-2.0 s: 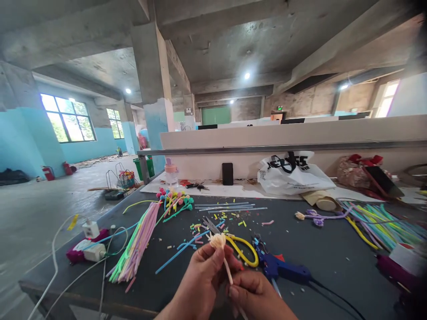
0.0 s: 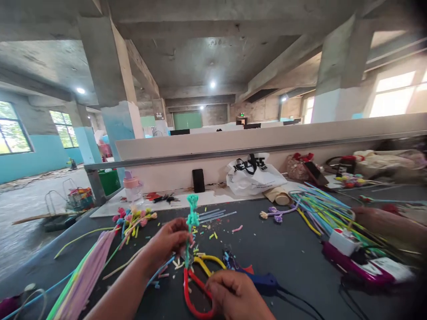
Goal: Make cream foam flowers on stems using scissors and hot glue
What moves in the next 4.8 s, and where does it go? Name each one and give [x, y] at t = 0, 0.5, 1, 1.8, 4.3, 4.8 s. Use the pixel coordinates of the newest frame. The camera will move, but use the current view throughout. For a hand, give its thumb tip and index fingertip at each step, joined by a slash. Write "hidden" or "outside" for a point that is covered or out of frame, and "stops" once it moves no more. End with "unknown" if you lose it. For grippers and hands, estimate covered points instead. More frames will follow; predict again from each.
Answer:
mint green flower bunch: [192, 222] [220, 244] [225, 237] [177, 230] [120, 225] [120, 225]
left hand: [189, 232]/[190, 233] [226, 273]/[227, 291] unknown
right hand: [206, 285]/[206, 296] [227, 257]/[226, 269] [236, 258]/[225, 251] [226, 250]/[222, 243] [199, 308]/[193, 288] unknown

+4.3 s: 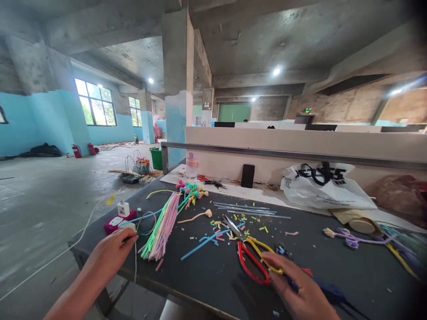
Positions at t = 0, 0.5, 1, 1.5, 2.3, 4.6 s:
left hand: [137, 237]/[136, 242] [150, 254]/[151, 259] [148, 252]/[150, 258] [148, 250]/[147, 256] [153, 254]/[154, 255] [245, 236]/[241, 241]

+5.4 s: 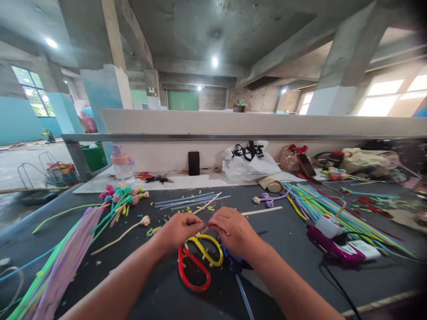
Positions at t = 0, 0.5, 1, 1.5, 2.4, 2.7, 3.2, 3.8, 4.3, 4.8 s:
cream pipe cleaner: [244, 213] [231, 221] [232, 219] [246, 237] [254, 266] [251, 261] [246, 263] [207, 229] [200, 226] [250, 254]
left hand: [203, 226]/[201, 232] [205, 232]/[207, 243] [205, 241]/[205, 245] [201, 227]/[202, 225] [205, 231]/[203, 231] [204, 232]/[204, 229] [205, 236]/[206, 233] [207, 239]/[212, 233] [202, 230]/[203, 227] [209, 249]/[211, 261]
right hand: [211, 225]/[210, 231] [214, 230]/[212, 237] [213, 231]/[207, 235] [212, 237]/[207, 242] [209, 236]/[208, 248] [208, 233]/[205, 241] [203, 236]/[209, 251] [206, 229]/[210, 246] [202, 247]/[195, 253] [221, 256]/[219, 263]

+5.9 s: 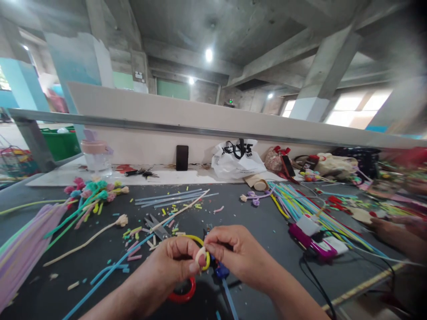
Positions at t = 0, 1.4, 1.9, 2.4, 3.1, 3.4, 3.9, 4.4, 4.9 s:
cream pipe cleaner: [202, 254] [246, 267] [250, 255] [240, 246] [218, 251] [203, 253] [216, 253] [211, 253] [223, 253]
left hand: [205, 263]/[200, 266] [195, 242]/[198, 239] [194, 245]/[201, 246] [198, 259]/[194, 265] [196, 260]/[202, 255] [187, 259]/[197, 264] [186, 257]/[194, 269] [193, 254]/[197, 268] [195, 251]/[198, 261]
right hand: [206, 246]/[206, 261] [202, 245]/[199, 258] [204, 247]/[204, 257] [204, 254]/[201, 261] [202, 250]/[205, 258] [200, 252]/[204, 260] [198, 255]/[201, 262] [203, 255]/[205, 266] [205, 254]/[206, 264]

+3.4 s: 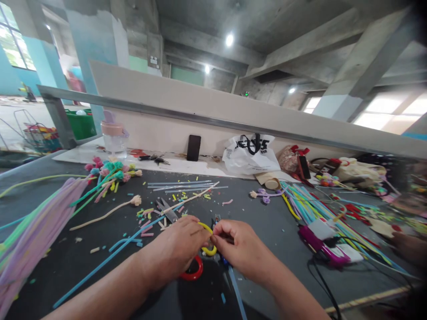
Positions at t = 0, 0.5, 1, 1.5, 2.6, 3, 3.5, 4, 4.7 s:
cream pipe cleaner: [215, 240] [228, 242] [224, 241] [236, 243] [251, 245] [242, 240] [213, 241] [212, 234] [225, 215]
left hand: [199, 243]/[208, 249] [198, 241]/[205, 253] [206, 239]/[209, 253] [208, 237]/[210, 247] [199, 228]/[198, 236] [197, 254]/[199, 263] [211, 247]/[208, 247] [205, 234]/[205, 242] [193, 207]/[189, 211]
right hand: [212, 239]/[215, 246] [210, 241]/[212, 248] [215, 242]/[216, 252] [217, 241]/[218, 251] [212, 242]/[210, 248] [215, 257]/[213, 265] [214, 232]/[214, 239] [207, 233]/[211, 242] [231, 231]/[220, 224]

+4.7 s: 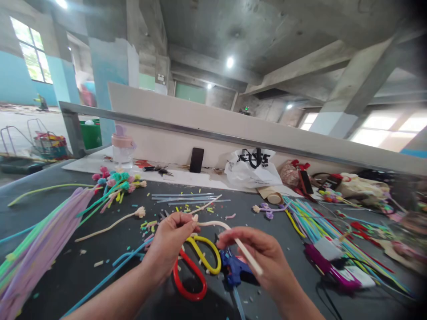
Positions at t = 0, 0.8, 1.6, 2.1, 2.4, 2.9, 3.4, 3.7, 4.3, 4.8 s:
cream pipe cleaner: [230, 232] [211, 249] [207, 240] [215, 264] [221, 265] [229, 255] [219, 231] [213, 226] [210, 226] [219, 235]
left hand: [198, 222]/[194, 226] [204, 235]/[204, 242] [201, 238]/[204, 248] [215, 257]/[212, 263] [221, 273]/[217, 275] [215, 296]/[219, 300] [218, 270]/[212, 266] [210, 248]/[203, 248] [207, 244]/[200, 243] [212, 256]/[204, 255]
right hand: [237, 249]/[226, 241] [213, 255]/[215, 273] [206, 246]/[210, 264] [217, 239]/[219, 244] [225, 232]/[228, 239] [241, 219]/[242, 224] [242, 215]/[237, 221] [213, 249]/[217, 251] [250, 227]/[242, 219] [237, 228]/[234, 230]

